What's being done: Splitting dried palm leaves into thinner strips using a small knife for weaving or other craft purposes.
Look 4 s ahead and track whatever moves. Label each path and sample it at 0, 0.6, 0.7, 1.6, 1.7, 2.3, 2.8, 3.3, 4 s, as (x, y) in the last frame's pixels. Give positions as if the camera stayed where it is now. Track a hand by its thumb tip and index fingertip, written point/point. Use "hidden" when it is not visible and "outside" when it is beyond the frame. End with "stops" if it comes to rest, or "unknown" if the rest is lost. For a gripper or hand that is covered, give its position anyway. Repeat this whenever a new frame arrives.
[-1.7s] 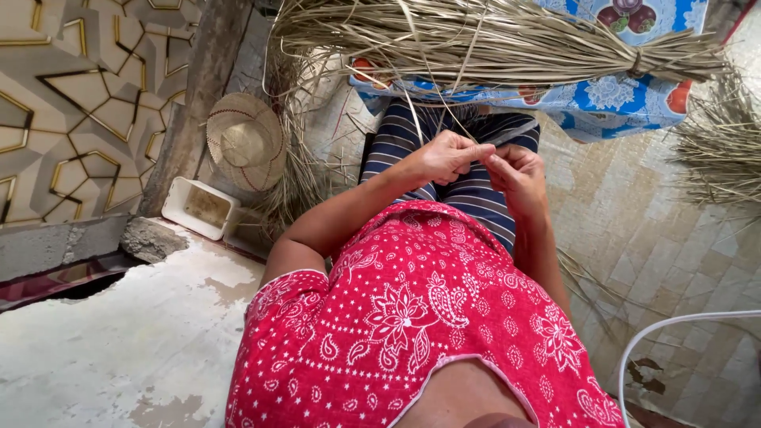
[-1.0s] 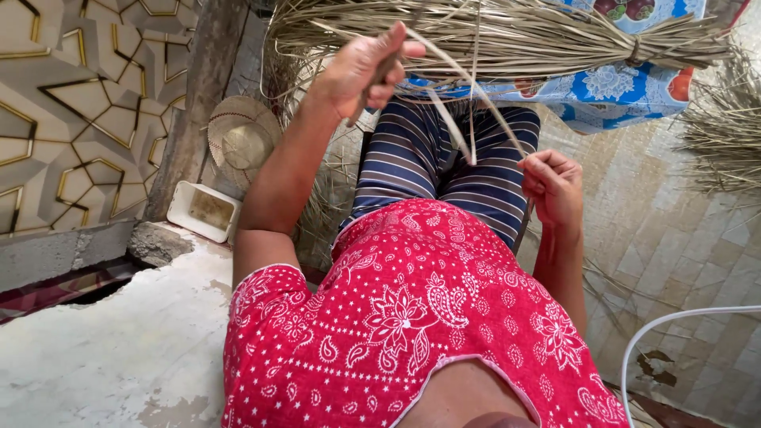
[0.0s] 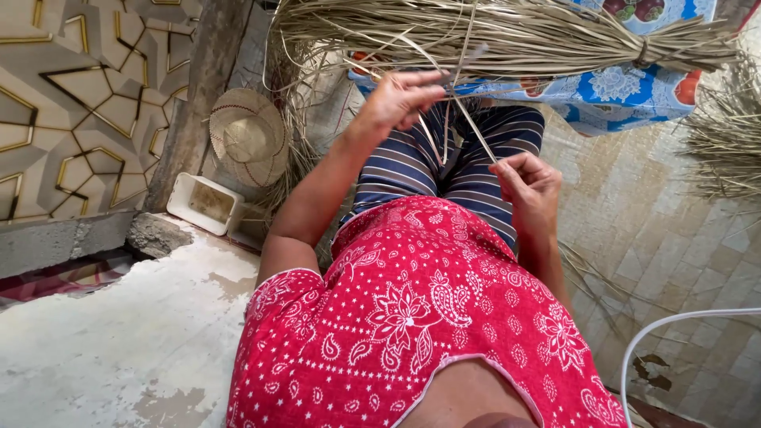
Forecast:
small knife: (445, 81) (487, 140) (486, 145) (462, 147) (466, 151) (495, 138) (416, 60) (476, 161) (438, 94)
dried palm leaf strip: (447, 86) (418, 69) (415, 78) (467, 71) (462, 77) (453, 107) (449, 103) (435, 81) (440, 109)
left hand: (441, 92)/(441, 72) (474, 154)/(485, 138) (478, 156)/(487, 144) (454, 156)/(452, 157) (462, 155)/(458, 163) (487, 142)/(491, 153) (412, 58)/(425, 73) (464, 176)/(481, 154) (434, 110)/(438, 98)
right hand: (495, 164)/(491, 167) (492, 156)/(489, 160) (488, 159)/(486, 163) (516, 141)/(507, 145) (505, 143)/(498, 148) (495, 165)/(495, 171) (524, 168)/(521, 170) (496, 166)/(492, 168) (497, 186)/(495, 190)

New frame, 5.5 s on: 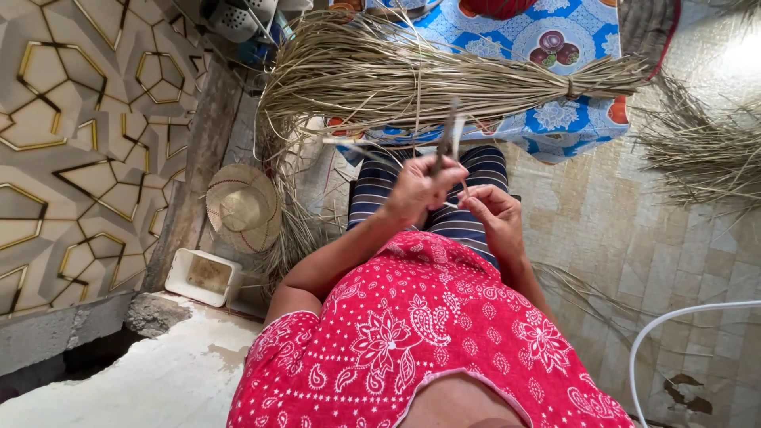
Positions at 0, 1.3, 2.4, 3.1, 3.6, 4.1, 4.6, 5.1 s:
small knife: (444, 145) (371, 173) (446, 165) (444, 174) (442, 173) (445, 174) (414, 154) (356, 112)
dried palm leaf strip: (457, 133) (484, 131) (383, 135) (382, 160) (379, 150) (384, 144) (393, 151) (412, 111)
left hand: (463, 170)/(462, 169) (355, 145)/(391, 157) (450, 178)/(450, 152) (446, 181)/(450, 193) (438, 185)/(443, 192) (438, 183)/(444, 182) (410, 160)/(418, 152) (361, 102)/(374, 99)
right hand: (464, 199)/(463, 202) (493, 172)/(493, 173) (445, 179)/(442, 185) (443, 190)/(446, 188) (440, 193)/(441, 190) (440, 194)/(444, 193) (451, 197)/(454, 196) (458, 196)/(461, 200)

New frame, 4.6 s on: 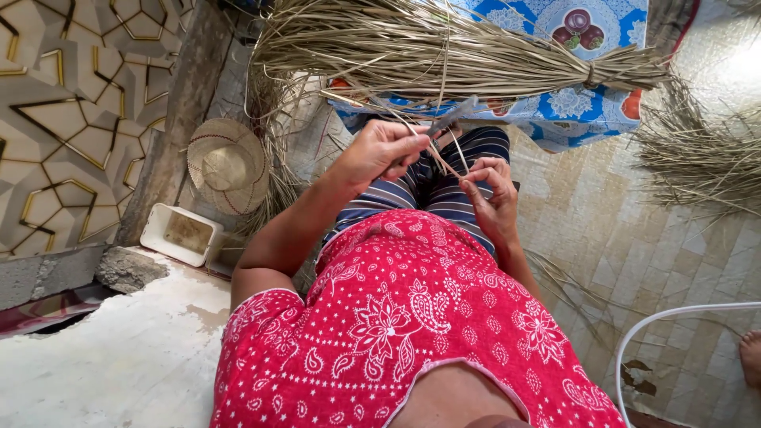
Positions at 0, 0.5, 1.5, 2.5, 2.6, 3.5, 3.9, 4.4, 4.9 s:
small knife: (430, 131) (373, 77) (414, 72) (445, 172) (444, 170) (447, 173) (448, 175) (419, 105) (422, 143)
dried palm leaf strip: (407, 125) (432, 83) (412, 92) (404, 100) (398, 100) (408, 108) (398, 98) (410, 98) (414, 96)
left hand: (426, 138)/(434, 130) (382, 67)/(394, 64) (408, 72)/(415, 84) (439, 183)/(449, 170) (441, 182)/(447, 169) unknown
right hand: (461, 181)/(463, 180) (466, 180)/(469, 185) (467, 185)/(468, 187) (440, 177)/(441, 175) (441, 176)/(443, 178) (469, 197)/(471, 201) (448, 181)/(446, 179) (454, 191)/(456, 195) (455, 181)/(456, 186)

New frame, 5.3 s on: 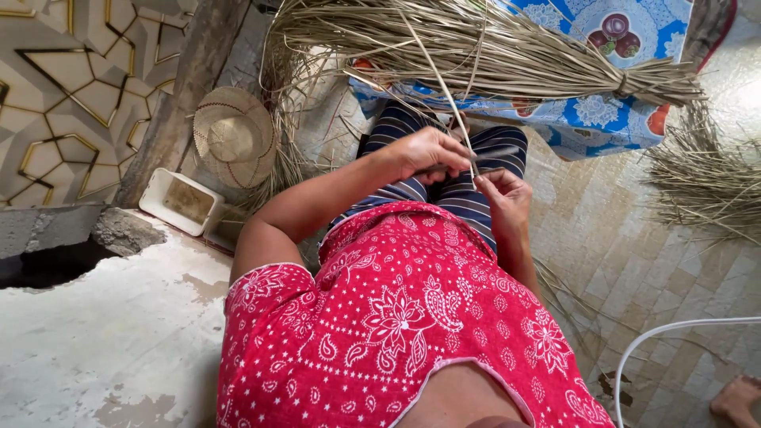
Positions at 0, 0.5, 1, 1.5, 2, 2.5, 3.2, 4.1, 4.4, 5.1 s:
small knife: (470, 160) (406, 27) (443, 159) (466, 160) (463, 79) (504, 148) (407, 21) (473, 167) (466, 157) (427, 42)
dried palm leaf strip: (439, 77) (442, 76) (451, 71) (424, 79) (449, 76) (469, 70) (467, 79) (474, 73) (451, 64) (444, 84)
left hand: (468, 164)/(473, 154) (425, 31)/(425, 32) (439, 170)/(439, 162) (469, 158)/(468, 159) (461, 91)/(464, 91) (503, 157)/(505, 147) (438, 1)/(440, 13) (472, 165)/(480, 158) (467, 159)/(472, 152) (426, 51)/(431, 44)
right hand: (472, 179)/(472, 181) (483, 186)/(483, 189) (478, 168)/(480, 169) (468, 187)/(471, 188) (504, 188)/(508, 167) (489, 166)/(493, 165) (508, 195)/(508, 195) (475, 170)/(473, 168) (473, 180)/(473, 178) (495, 202)/(495, 202)

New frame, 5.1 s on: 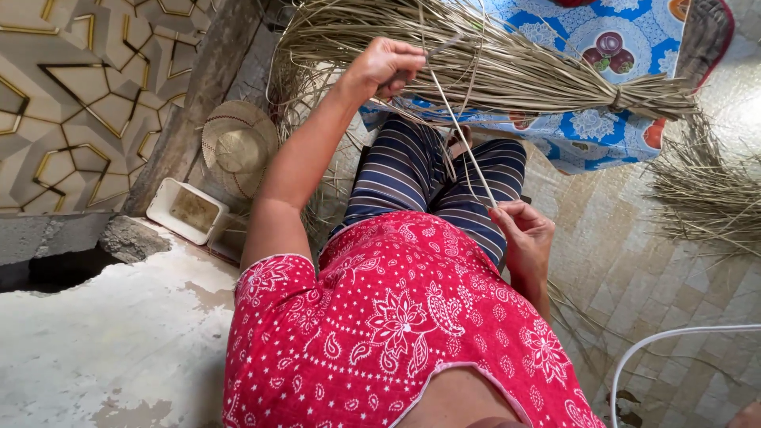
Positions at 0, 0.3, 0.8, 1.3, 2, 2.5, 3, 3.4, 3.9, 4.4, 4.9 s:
small knife: (426, 56) (441, 141) (471, 174) (421, 55) (473, 182) (433, 76) (428, 112) (431, 134) (426, 141) (415, 102) (409, 102)
dried palm leaf strip: (442, 95) (455, 89) (444, 86) (444, 99) (434, 83) (445, 91) (471, 102) (448, 95) (452, 80) (437, 90) (431, 91)
left hand: (425, 65)/(430, 58) (456, 131)/(458, 137) (467, 179)/(474, 169) (425, 62)/(429, 59) (468, 181)/(478, 172) (431, 80)/(437, 70) (450, 116)/(444, 123) (451, 148)/(445, 154) (448, 151)/(444, 157) (439, 108)/(438, 114) (431, 102)/(436, 104)
right hand: (492, 209)/(492, 209) (479, 182)/(480, 185) (470, 190)/(471, 192) (491, 209)/(490, 210) (474, 185)/(475, 189) (489, 209)/(489, 209) (476, 173)/(478, 174) (446, 168)/(449, 169) (444, 167)/(441, 166) (458, 191)/(458, 191) (458, 201)/(458, 202)

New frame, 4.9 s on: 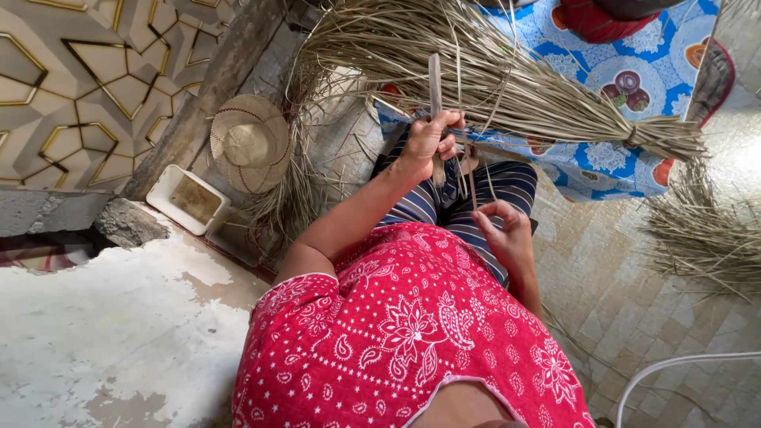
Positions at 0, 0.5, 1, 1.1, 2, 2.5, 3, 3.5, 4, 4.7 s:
small knife: (436, 113) (455, 143) (459, 161) (462, 162) (488, 217) (485, 255) (486, 241) (471, 130) (459, 130) (440, 139)
dried palm leaf strip: (459, 105) (473, 90) (503, 100) (504, 100) (529, 117) (554, 130) (540, 136) (494, 147) (483, 125) (459, 130)
left hand: (459, 115)/(462, 117) (479, 159)/(474, 165) (480, 174)/(470, 185) (480, 178)/(472, 188) (497, 225)/(482, 227) (483, 259)/(492, 257) (492, 252)/(493, 246) (501, 143)/(500, 141) (485, 142)/(486, 138) (465, 147)/(472, 146)
right hand: (474, 214)/(474, 215) (472, 171)/(475, 165) (478, 156)/(472, 152) (481, 156)/(476, 154) (522, 135)/(518, 133) (558, 120)/(553, 117) (567, 116)/(557, 114) (501, 170)/(497, 164) (503, 168)/(501, 167) (469, 180)/(465, 182)

